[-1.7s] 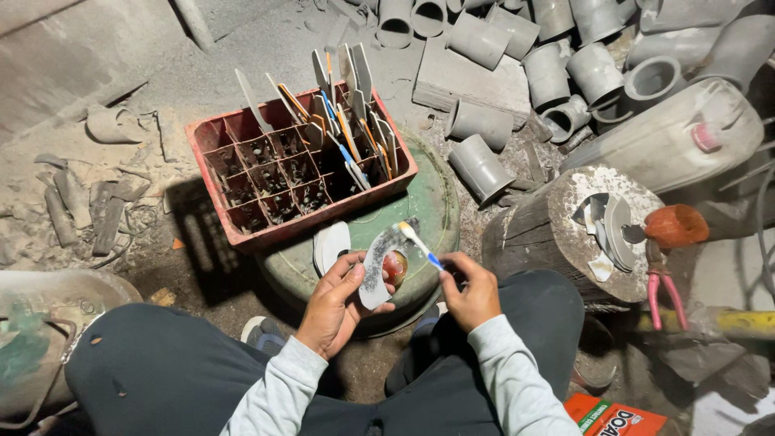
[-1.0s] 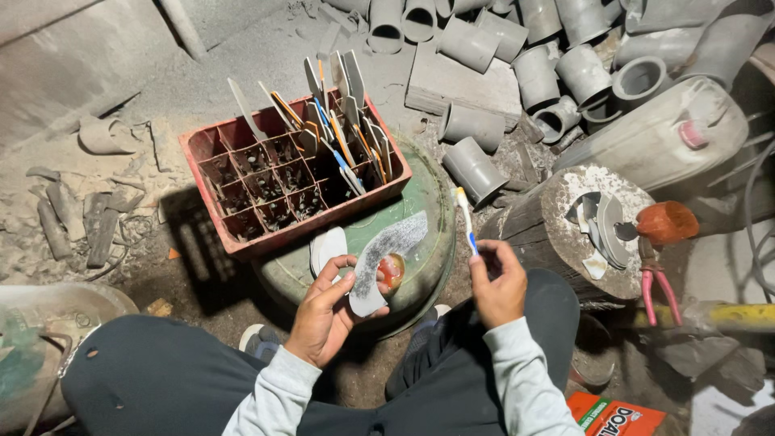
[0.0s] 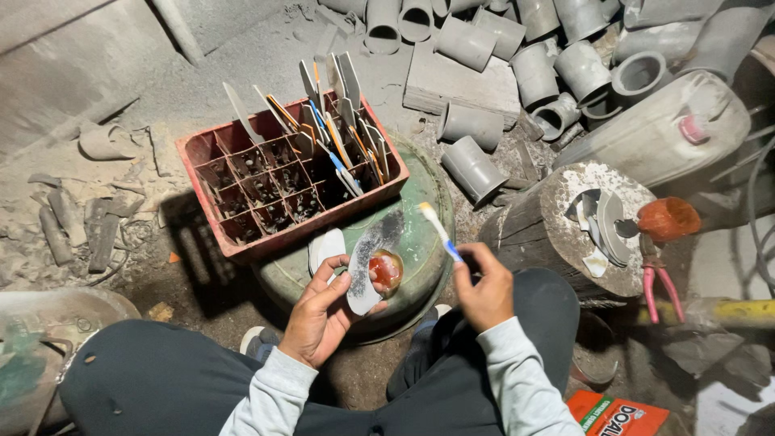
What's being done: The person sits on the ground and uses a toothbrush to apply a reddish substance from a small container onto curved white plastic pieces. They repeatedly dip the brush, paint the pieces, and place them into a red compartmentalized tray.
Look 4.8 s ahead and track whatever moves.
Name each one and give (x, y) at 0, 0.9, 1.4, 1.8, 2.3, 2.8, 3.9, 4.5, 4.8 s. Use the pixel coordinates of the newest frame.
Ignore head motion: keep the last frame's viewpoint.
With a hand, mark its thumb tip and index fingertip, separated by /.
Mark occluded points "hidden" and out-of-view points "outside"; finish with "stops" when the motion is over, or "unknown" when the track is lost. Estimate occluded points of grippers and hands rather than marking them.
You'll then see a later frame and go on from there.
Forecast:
blue and white toothbrush: (446, 240) (437, 252) (431, 236) (400, 270) (401, 272) (418, 290) (423, 269) (432, 251) (434, 256)
curved gray speckled plastic piece: (364, 252) (362, 266) (403, 290) (352, 253) (353, 252) (357, 252) (371, 275) (381, 286) (382, 287)
left hand: (343, 276)/(351, 261) (384, 304)/(382, 257) (359, 312)/(374, 271) (326, 288)/(328, 249) (331, 286)/(328, 250) (335, 286)/(334, 249) (340, 305)/(350, 271) (335, 309)/(356, 277) (335, 311)/(355, 280)
right hand: (457, 260)/(457, 249) (426, 280)/(424, 288) (436, 255)/(438, 266) (418, 285)/(411, 265) (408, 282)/(409, 268) (435, 307)/(439, 292) (444, 284)/(436, 270) (453, 266)/(448, 255) (453, 272)/(444, 260)

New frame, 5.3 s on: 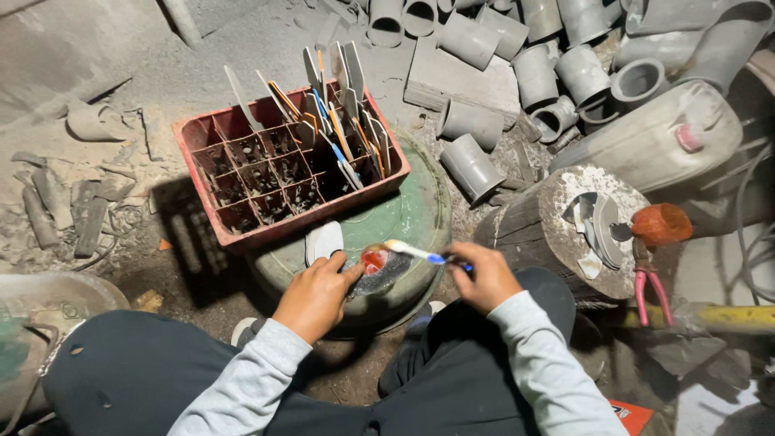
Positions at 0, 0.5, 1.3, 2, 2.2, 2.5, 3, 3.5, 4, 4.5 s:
blue and white toothbrush: (430, 257) (429, 275) (404, 280) (432, 251) (402, 265) (418, 268) (419, 293) (427, 264) (401, 271) (425, 245)
curved gray speckled plastic piece: (386, 275) (381, 268) (381, 270) (359, 242) (347, 232) (340, 234) (339, 251) (342, 248) (370, 261) (375, 269)
left hand: (338, 295)/(362, 264) (346, 297)/(359, 261) (350, 297)/(349, 248) (347, 287)/(348, 258) (336, 261)/(344, 241) (337, 259)/(348, 240) (334, 273)/(350, 262) (335, 267)/(353, 261) (355, 276)/(380, 276) (363, 292)/(388, 286)
right hand: (456, 268)/(450, 254) (452, 287)/(446, 273) (427, 302)/(422, 286) (453, 266)/(451, 253) (417, 282)/(411, 261) (427, 281)/(431, 268) (438, 308)/(438, 293) (444, 274)/(442, 273) (425, 278)/(423, 266) (435, 263)/(435, 253)

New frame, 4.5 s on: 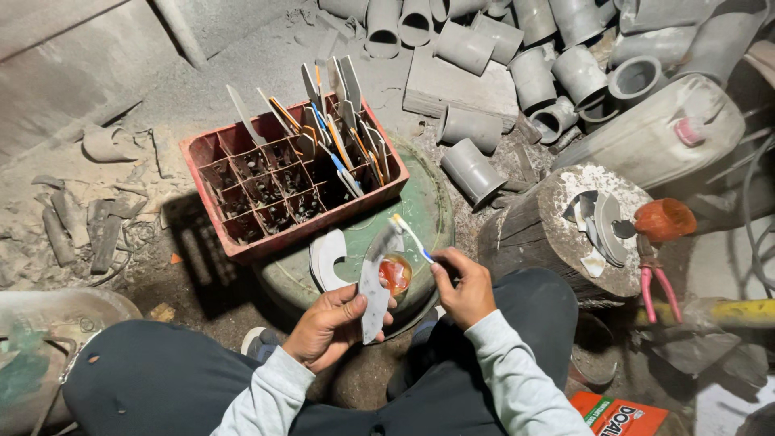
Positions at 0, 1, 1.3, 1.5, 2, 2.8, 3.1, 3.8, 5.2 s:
blue and white toothbrush: (423, 249) (436, 257) (422, 259) (402, 280) (428, 259) (414, 264) (433, 261) (413, 266) (429, 252)
curved gray speckled plastic piece: (373, 274) (356, 258) (359, 263) (363, 268) (372, 278) (363, 270) (355, 260) (347, 258) (356, 262)
left hand: (361, 296)/(386, 290) (341, 285)/(371, 274) (342, 278)/(373, 282) (341, 277)/(374, 283) (351, 286)/(383, 296) (344, 287)/(376, 287) (338, 285)/(370, 276) (374, 301)/(368, 260) (327, 292)/(334, 265)
right hand: (433, 267)/(432, 257) (451, 267)/(450, 259) (435, 276)/(432, 265) (423, 296)/(415, 285) (434, 281)/(429, 269) (428, 277)/(426, 266) (447, 274)/(447, 265) (383, 316)/(392, 277) (439, 261)/(443, 248)

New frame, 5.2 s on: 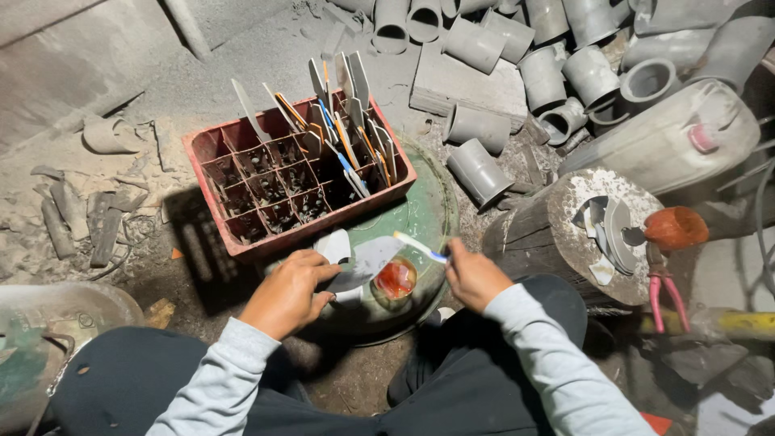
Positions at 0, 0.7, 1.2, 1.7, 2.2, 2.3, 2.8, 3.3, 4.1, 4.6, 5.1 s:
blue and white toothbrush: (434, 254) (430, 288) (443, 317) (410, 288) (444, 261) (459, 241) (420, 267) (443, 259) (412, 274) (451, 245) (410, 267)
curved gray speckled plastic piece: (360, 265) (359, 261) (357, 262) (371, 267) (381, 270) (381, 267) (381, 270) (379, 265) (379, 268) (381, 260) (383, 261)
left hand: (330, 297)/(337, 268) (328, 294)/(332, 265) (328, 296)/(334, 266) (339, 301)/(344, 277) (342, 303)/(349, 280) (342, 300)/(350, 278) (336, 299)/(345, 282) (346, 298)/(350, 274) (345, 296)/(352, 277) (342, 294)/(351, 267) (344, 298)/(353, 270)
right hand: (444, 265)/(447, 251) (446, 301)/(448, 284) (457, 320)/(451, 303) (445, 295)/(435, 274) (468, 272)/(461, 258) (474, 263)/(470, 250) (444, 285)/(434, 264) (458, 271)/(457, 256) (443, 285)/(432, 265) (464, 266)/(462, 251) (435, 283)/(430, 266)

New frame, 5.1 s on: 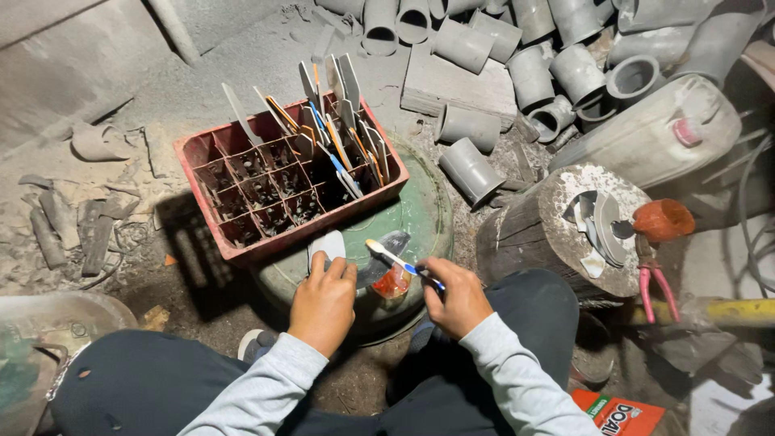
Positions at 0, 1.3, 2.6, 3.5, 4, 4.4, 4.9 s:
blue and white toothbrush: (406, 266) (429, 250) (422, 245) (358, 136) (257, 41) (258, 69) (246, 78)
curved gray speckled plastic piece: (379, 260) (381, 266) (365, 257) (328, 189) (246, 83) (259, 101) (257, 104)
left hand: (341, 298)/(349, 270) (352, 301)/(355, 278) (335, 291)/(337, 265) (324, 244)/(327, 213) (169, 170)/(147, 155) (185, 167)/(171, 147) (192, 167)/(181, 147)
right hand: (431, 281)/(425, 264) (458, 266)/(449, 247) (450, 256)/(443, 242) (337, 176)/(340, 168) (256, 86)/(250, 64) (266, 107)/(268, 88) (262, 112)/(256, 77)

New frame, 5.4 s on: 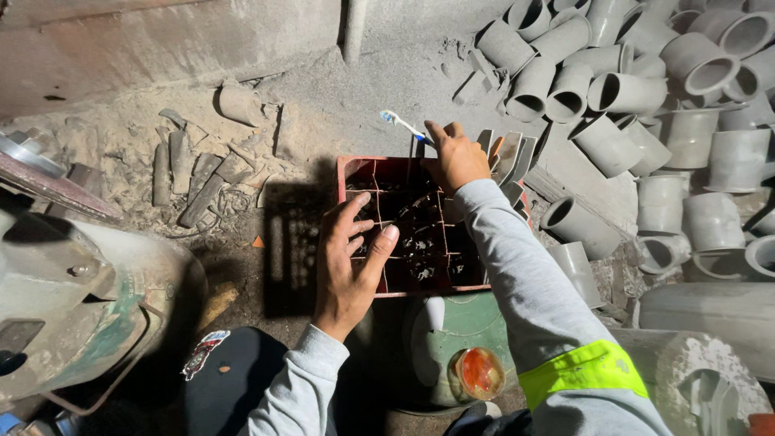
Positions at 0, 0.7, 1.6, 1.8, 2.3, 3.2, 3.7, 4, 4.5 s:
blue and white toothbrush: (419, 136) (458, 116) (495, 387) (496, 384) (501, 391) (512, 429) (559, 401) (530, 400) (573, 388)
curved gray speckled plastic piece: (421, 153) (415, 175) stops
curved white plastic piece: (427, 327) (427, 327) (406, 329) (420, 337) (434, 346) (451, 347) (494, 374) (508, 385) (515, 387)
left hand: (391, 233)/(366, 195) (395, 241)/(385, 217) (404, 335)/(390, 332) (415, 342)/(408, 340) (401, 336)/(415, 336) (425, 350)/(434, 330) (457, 374)/(474, 358) (468, 391)/(488, 372) (471, 396)/(489, 375)
right hand: (427, 163)/(429, 128) (448, 142)/(465, 133) (506, 417)/(511, 389) (504, 409)/(508, 380) (506, 407)/(512, 391) outside (575, 430)/(571, 413) (559, 423)/(561, 405) (584, 413)/(586, 398)

